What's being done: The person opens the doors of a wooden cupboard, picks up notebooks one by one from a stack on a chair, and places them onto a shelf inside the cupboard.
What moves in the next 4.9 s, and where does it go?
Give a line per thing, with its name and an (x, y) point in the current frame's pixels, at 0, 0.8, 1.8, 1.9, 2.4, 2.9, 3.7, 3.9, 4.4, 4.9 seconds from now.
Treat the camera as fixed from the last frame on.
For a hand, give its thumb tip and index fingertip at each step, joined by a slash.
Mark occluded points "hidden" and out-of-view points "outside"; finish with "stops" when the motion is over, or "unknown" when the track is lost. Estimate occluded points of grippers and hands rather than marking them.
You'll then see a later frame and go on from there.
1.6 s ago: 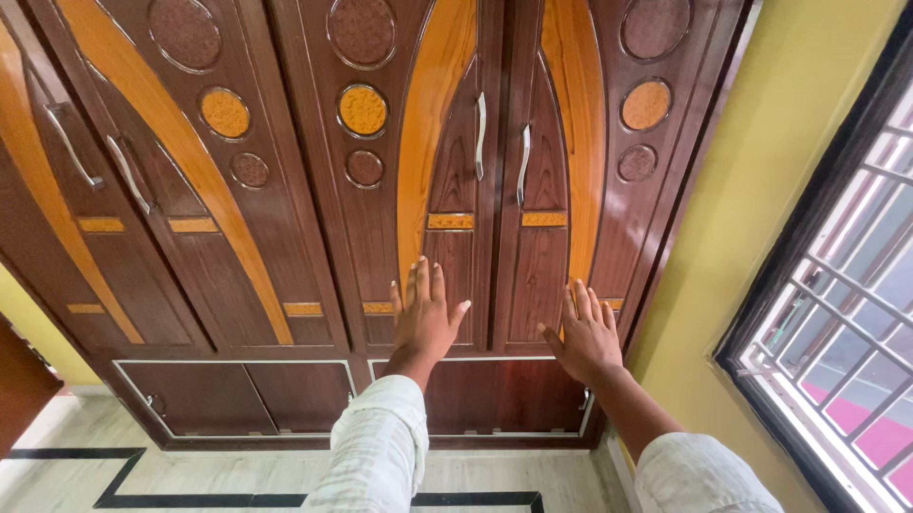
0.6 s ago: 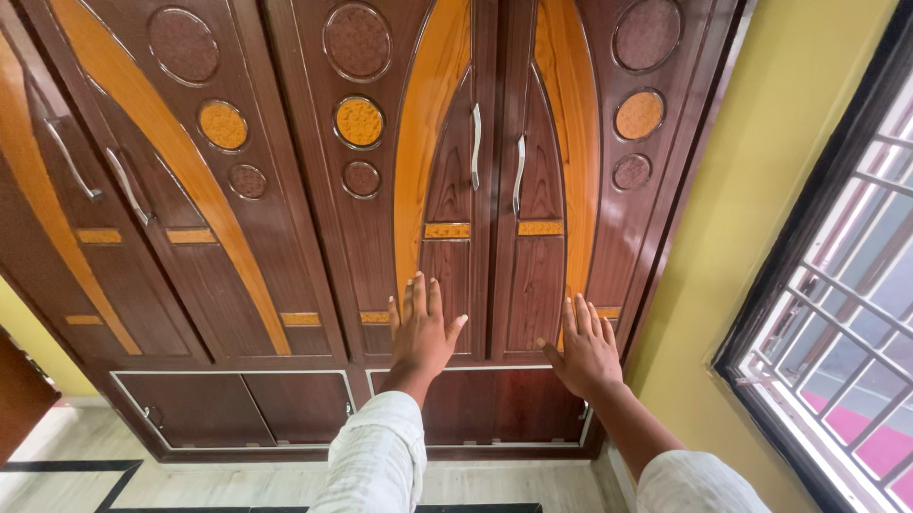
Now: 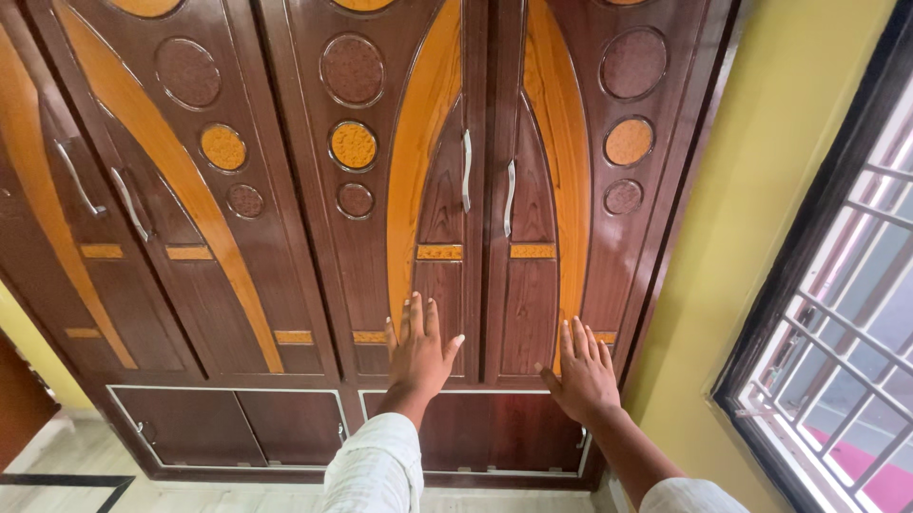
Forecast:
brown cupboard door with orange arc and circles: (395, 182) (395, 182) (378, 171) (378, 169) (383, 165) (367, 173) (331, 172) (341, 178) (350, 185) (329, 205)
brown cupboard door with orange arc and circles: (585, 188) (585, 188) (542, 176) (542, 177) (541, 174) (528, 179) (531, 178) (545, 187) (587, 201) (621, 215)
left hand: (460, 337)/(428, 300) (459, 282)/(429, 248) (456, 184)/(458, 187) (454, 181)/(459, 186) (456, 176)/(461, 182) (444, 190)/(450, 197) (394, 203)/(403, 211) (393, 204)/(402, 210) (368, 215)/(376, 218) (311, 233)/(321, 236)
right hand: (540, 365)/(568, 322) (517, 316)/(545, 265) (485, 203)/(485, 203) (487, 199)/(484, 204) (486, 195)/(484, 201) (484, 210)/(482, 215) (523, 228)/(517, 236) (542, 234)/(536, 245) (597, 244)/(587, 255) (645, 248)/(633, 261)

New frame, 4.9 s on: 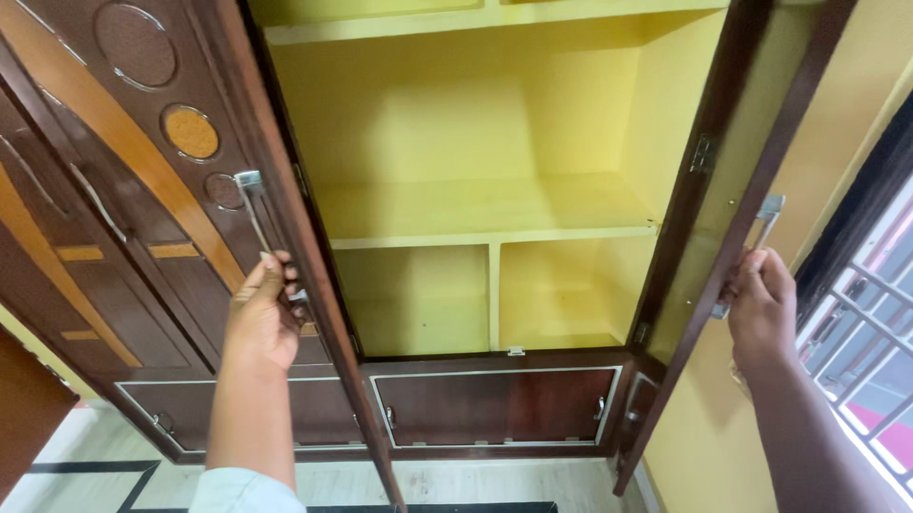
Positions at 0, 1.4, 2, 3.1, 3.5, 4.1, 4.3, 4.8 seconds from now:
brown cupboard door with orange arc and circles: (285, 221) (213, 235) (197, 237) stops
brown cupboard door with orange arc and circles: (735, 214) (798, 234) (802, 233) (790, 225) stops
left hand: (269, 257)/(284, 259) (155, 278)/(164, 270) (168, 279)/(173, 268) (209, 334)/(179, 321) (209, 351)/(126, 328) (422, 278)/(373, 225) (452, 276)/(408, 225) (471, 288)/(434, 240)
right hand: (754, 252)/(732, 271) (870, 297)/(854, 292) (888, 310)/(873, 308) (901, 383)/(871, 385) (751, 345)/(730, 339) (629, 312)/(666, 274) (613, 305)/(655, 259) (581, 304)/(621, 253)

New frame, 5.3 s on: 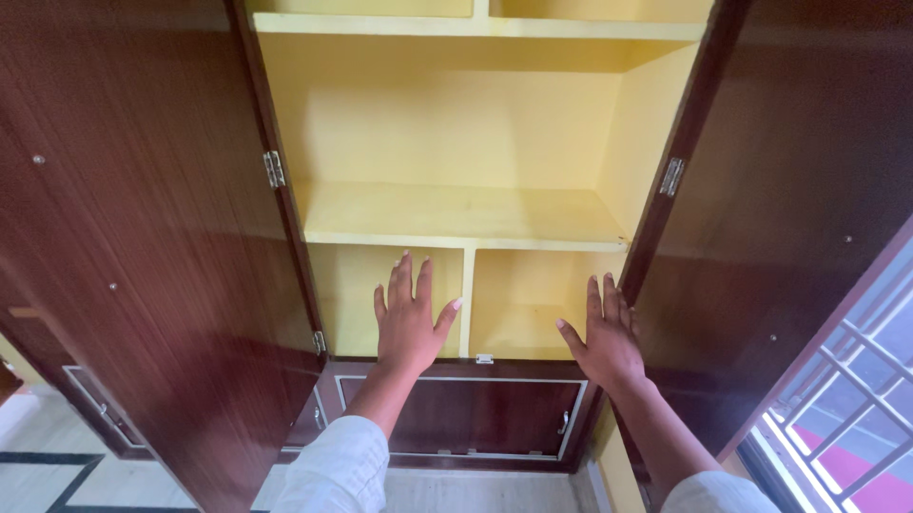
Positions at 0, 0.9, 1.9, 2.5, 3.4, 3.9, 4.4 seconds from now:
left hand: (457, 303)/(425, 261) (435, 318)/(409, 282) (464, 321)/(451, 285) (509, 346)/(497, 306) (582, 433)/(565, 377) (615, 500)/(603, 432) outside/(610, 461)
right hand: (560, 321)/(596, 277) (532, 323)/(565, 284) (540, 354)/(584, 317) (576, 381)/(629, 350) (648, 479)/(720, 438) outside outside

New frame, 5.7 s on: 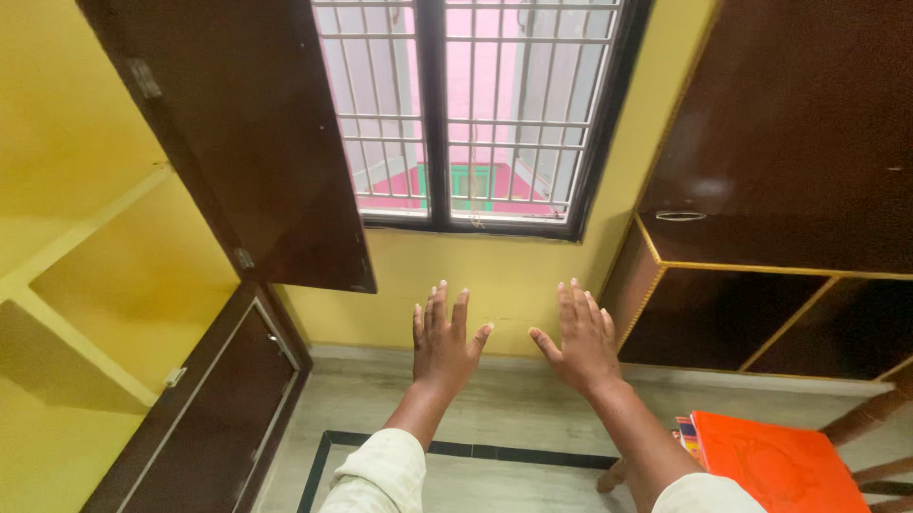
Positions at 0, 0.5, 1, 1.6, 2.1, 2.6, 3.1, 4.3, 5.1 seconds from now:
orange-covered notebook: (778, 467) (778, 467) (778, 467) (778, 467) (778, 467) (778, 467) (782, 478) (782, 511) (783, 444)
left hand: (489, 327)/(463, 289) (569, 342)/(545, 302) (679, 372)/(654, 325) (747, 376)/(732, 331) (741, 377)/(743, 339) (737, 406)/(750, 375) (737, 440)/(742, 410) (729, 465)/(728, 462) (724, 406)/(733, 408)
right hand: (533, 331)/(565, 284) (611, 354)/(649, 308) (721, 403)/(767, 357) (772, 435)/(829, 404) (762, 456)/(825, 457) (773, 490)/(810, 501) outside outside (792, 510)/(805, 510)

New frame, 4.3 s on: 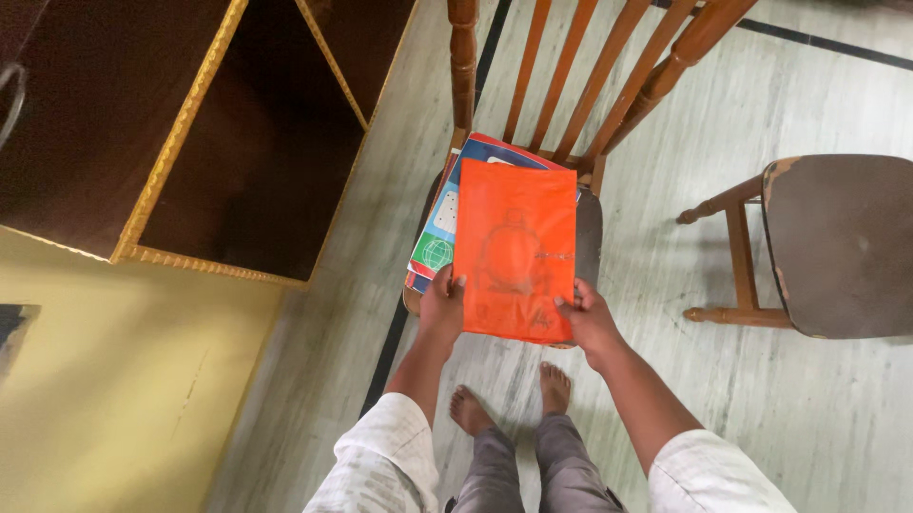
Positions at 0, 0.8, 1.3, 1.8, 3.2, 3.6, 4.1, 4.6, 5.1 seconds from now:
orange-covered notebook: (515, 252) (473, 239) (447, 229) (408, 250) outside outside outside outside outside
left hand: (462, 277)/(457, 267) (408, 284)/(413, 261) (368, 298)/(381, 268) (336, 370)/(341, 320) outside outside outside outside outside
right hand: (554, 298)/(556, 280) (535, 294)/(534, 265) (523, 282)/(521, 245) (503, 284)/(487, 235) outside/(296, 496) outside outside outside outside

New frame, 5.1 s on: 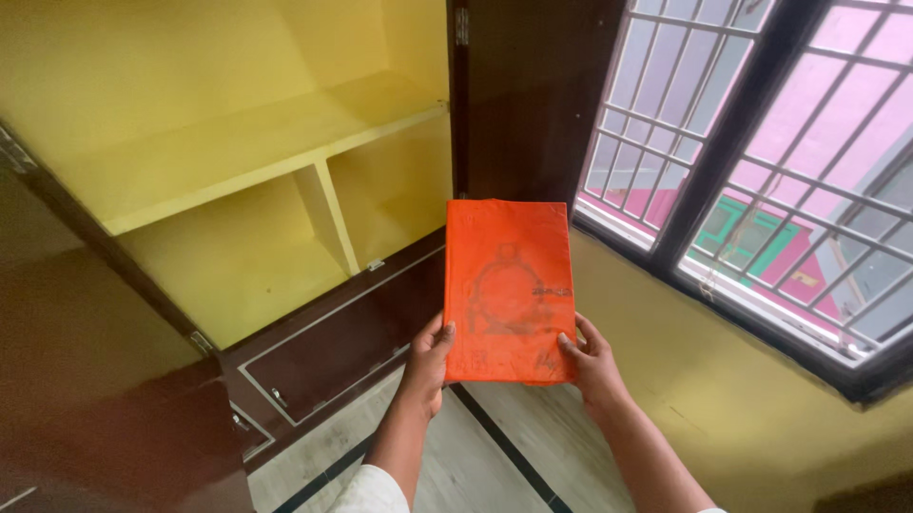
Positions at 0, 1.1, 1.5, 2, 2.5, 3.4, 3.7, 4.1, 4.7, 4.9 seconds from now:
orange-covered notebook: (509, 291) (421, 200) (421, 161) (411, 137) (396, 120) (388, 109) (386, 108) (384, 99) stops
left hand: (454, 322)/(463, 305) (376, 235)/(379, 224) (383, 189)/(386, 180) (379, 161)/(383, 155) (365, 134)/(361, 130) (368, 131)/(359, 111) (371, 122)/(360, 109) (391, 108)/(362, 102) (402, 127)/(370, 108) (403, 122)/(367, 106)
right hand: (563, 334)/(563, 312) (470, 229)/(468, 216) (468, 183)/(461, 176) (460, 156)/(454, 150) (443, 127)/(440, 127) (428, 109)/(425, 112) (425, 108)/(425, 107) (421, 109)/(426, 89) (414, 111)/(411, 88) (409, 118)/(413, 99)

